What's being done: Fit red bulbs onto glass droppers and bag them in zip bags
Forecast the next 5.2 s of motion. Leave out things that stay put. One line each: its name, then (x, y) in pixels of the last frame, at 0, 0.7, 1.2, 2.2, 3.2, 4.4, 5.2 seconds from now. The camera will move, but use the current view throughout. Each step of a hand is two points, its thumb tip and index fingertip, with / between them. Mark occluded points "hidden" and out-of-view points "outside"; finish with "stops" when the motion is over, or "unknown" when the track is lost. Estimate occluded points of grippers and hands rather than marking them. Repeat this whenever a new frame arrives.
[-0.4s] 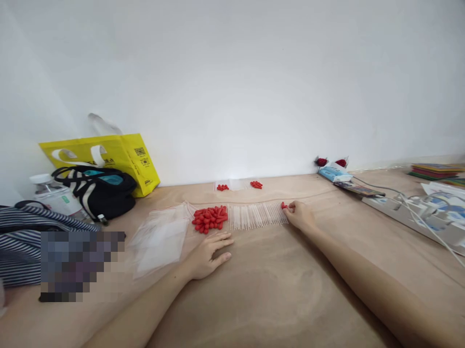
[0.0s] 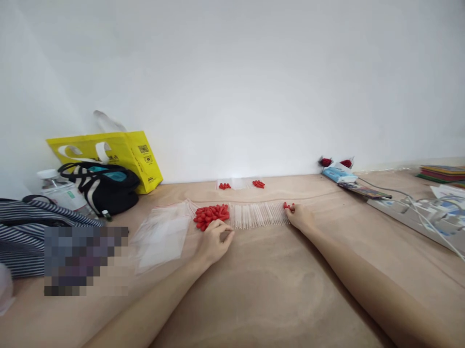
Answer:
red rubber bulb: (286, 205) (286, 208) (285, 205) (255, 239) (255, 237) (255, 241) (260, 237)
glass dropper tube: hidden hidden (240, 213) (243, 239) (245, 237) (245, 243) (248, 241)
left hand: (232, 232)/(233, 233) (240, 215)/(234, 217) (237, 212)/(235, 215) (241, 242)/(244, 241) (240, 238)/(243, 238) (244, 243)/(247, 246) (244, 242)/(243, 245)
right hand: (287, 209)/(289, 217) (288, 213)/(288, 213) (287, 210)/(286, 211) (255, 241)/(250, 240) (252, 240)/(247, 240) (248, 246)/(247, 247) (253, 242)/(251, 242)

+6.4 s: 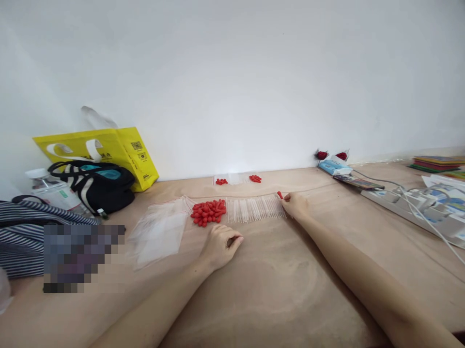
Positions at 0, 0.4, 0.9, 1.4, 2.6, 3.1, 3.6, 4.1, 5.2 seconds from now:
red rubber bulb: hidden hidden (290, 199) (256, 238) (256, 238) (260, 231) (259, 232) (255, 232) (256, 238)
glass dropper tube: hidden hidden hidden hidden hidden (230, 219) (243, 234) (243, 234) (245, 240)
left hand: (241, 238)/(242, 243) (240, 238)/(241, 242) (239, 237)/(240, 241) (233, 216)/(232, 217) (235, 209)/(229, 209) (230, 221)/(228, 223) (238, 237)/(236, 235) (238, 234)/(236, 237) (245, 241)/(247, 245)
right hand: (282, 201)/(284, 202) (288, 196)/(291, 200) (290, 200)/(293, 204) (259, 241)/(259, 239) (256, 241)/(253, 239) (260, 234)/(258, 233) (259, 235)/(255, 234) (254, 234)/(252, 236) (249, 242)/(250, 243)

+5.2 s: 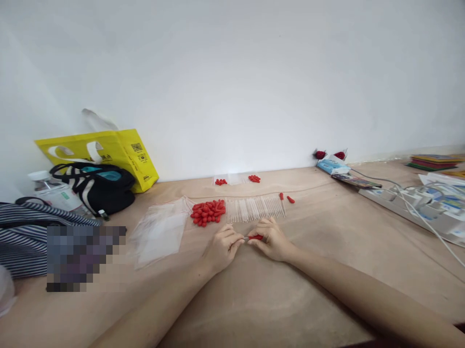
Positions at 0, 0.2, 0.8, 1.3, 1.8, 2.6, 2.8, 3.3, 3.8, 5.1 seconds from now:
red rubber bulb: (255, 237) (255, 236) (257, 237) (256, 236) (255, 223) (286, 193) (283, 194) (276, 196) stops
red rubber bulb: (291, 199) (291, 199) (291, 199) (291, 199) (291, 199) hidden hidden hidden (294, 196) (258, 232)
glass dropper tube: (245, 239) (245, 238) (246, 238) (246, 237) (245, 229) (291, 203) (289, 204) stops
left hand: (244, 240)/(247, 244) (243, 239)/(246, 239) (240, 239)/(245, 242) (239, 241)/(245, 244) (240, 235)/(245, 235) (244, 239)/(245, 236) (244, 240)/(246, 239) (244, 240)/(246, 240) (240, 236)/(241, 235) (244, 206)/(240, 207)
right hand: (249, 241)/(250, 242) (250, 240)/(250, 239) (252, 241)/(251, 240) (251, 243)/(250, 242) (251, 234)/(253, 223) (284, 196)/(290, 196) (283, 198)/(287, 198) (289, 195)/(291, 197) (290, 196)/(291, 197) (259, 235)/(258, 233)

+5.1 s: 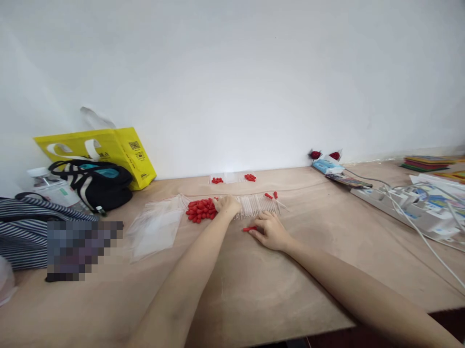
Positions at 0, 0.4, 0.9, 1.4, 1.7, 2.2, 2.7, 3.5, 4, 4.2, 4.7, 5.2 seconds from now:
red rubber bulb: (248, 229) (249, 229) (246, 231) (246, 229) (245, 232) (246, 233) (248, 230) (248, 232) (246, 212) (269, 188) (284, 188) (279, 194)
glass dropper tube: hidden (232, 231) (235, 233) (236, 231) (236, 233) (238, 235) (237, 232) (238, 235) (237, 223) (258, 198) (293, 202) (287, 204)
left hand: (238, 205)/(235, 205) (224, 231)/(223, 236) (234, 236)/(236, 233) (232, 231)/(233, 234) (234, 234)/(234, 237) (235, 236)/(236, 242) (235, 234)/(237, 234) (235, 236)/(237, 238) (234, 229)/(238, 238) (233, 228)/(235, 226) (234, 229)/(235, 231) (234, 230)/(236, 233)
right hand: (251, 232)/(250, 231) (251, 231)/(250, 230) (245, 235)/(243, 230) (245, 232)/(244, 233) (243, 233)/(240, 236) (241, 237)/(242, 239) (243, 234)/(243, 235) (243, 238)/(242, 238) (238, 220)/(240, 224) (262, 192)/(262, 198) (283, 196)/(286, 199) (278, 199)/(284, 199)

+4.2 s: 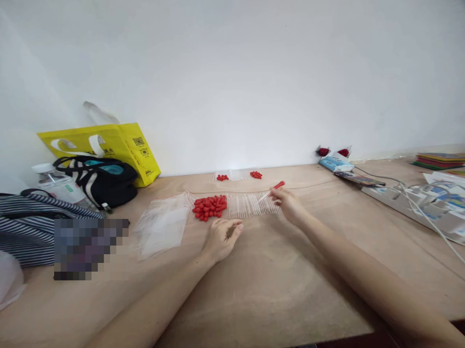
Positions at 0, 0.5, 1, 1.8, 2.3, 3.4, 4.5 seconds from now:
red rubber bulb: (279, 186) (292, 185) (287, 192) stops
red rubber bulb: hidden hidden hidden hidden hidden (214, 200) (227, 231)
glass dropper tube: (266, 195) (301, 200) (294, 202) hidden hidden hidden hidden
left hand: (242, 226)/(244, 224) (242, 227)/(243, 229) (243, 228)/(244, 231) (243, 230)/(244, 231) (243, 230)/(244, 231) (217, 200)/(217, 202) (228, 233)/(231, 233)
right hand: (271, 189)/(271, 196) (291, 194)/(293, 197) (285, 197)/(292, 197) (284, 201)/(291, 208) (289, 198)/(293, 209) (283, 205)/(284, 206) (277, 201)/(276, 203)

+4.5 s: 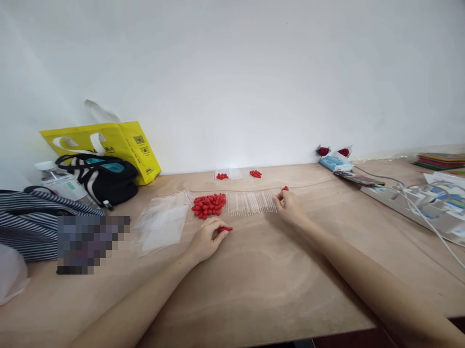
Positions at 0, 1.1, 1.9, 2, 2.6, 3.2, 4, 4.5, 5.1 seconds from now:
red rubber bulb: (225, 229) (231, 225) (233, 237) (233, 237) (236, 236) (274, 187) (281, 191) stops
red rubber bulb: hidden hidden hidden hidden hidden hidden hidden (216, 210) (230, 210)
glass dropper tube: (275, 204) (245, 227) (245, 236) (245, 237) (246, 234) (280, 198) (283, 201) hidden hidden
left hand: (226, 231)/(229, 231) (234, 228)/(237, 226) (237, 238)/(239, 242) (237, 239)/(239, 243) (237, 237)/(240, 239) (232, 236)/(235, 224) (233, 236)/(236, 232) (221, 213)/(220, 209) (231, 214)/(231, 215)
right hand: (275, 200)/(275, 202) (251, 234)/(246, 232) (254, 238)/(249, 239) (254, 238)/(249, 240) (252, 234)/(247, 235) (281, 200)/(280, 197) (279, 200)/(280, 202) (281, 201)/(283, 206) (272, 205)/(273, 207)

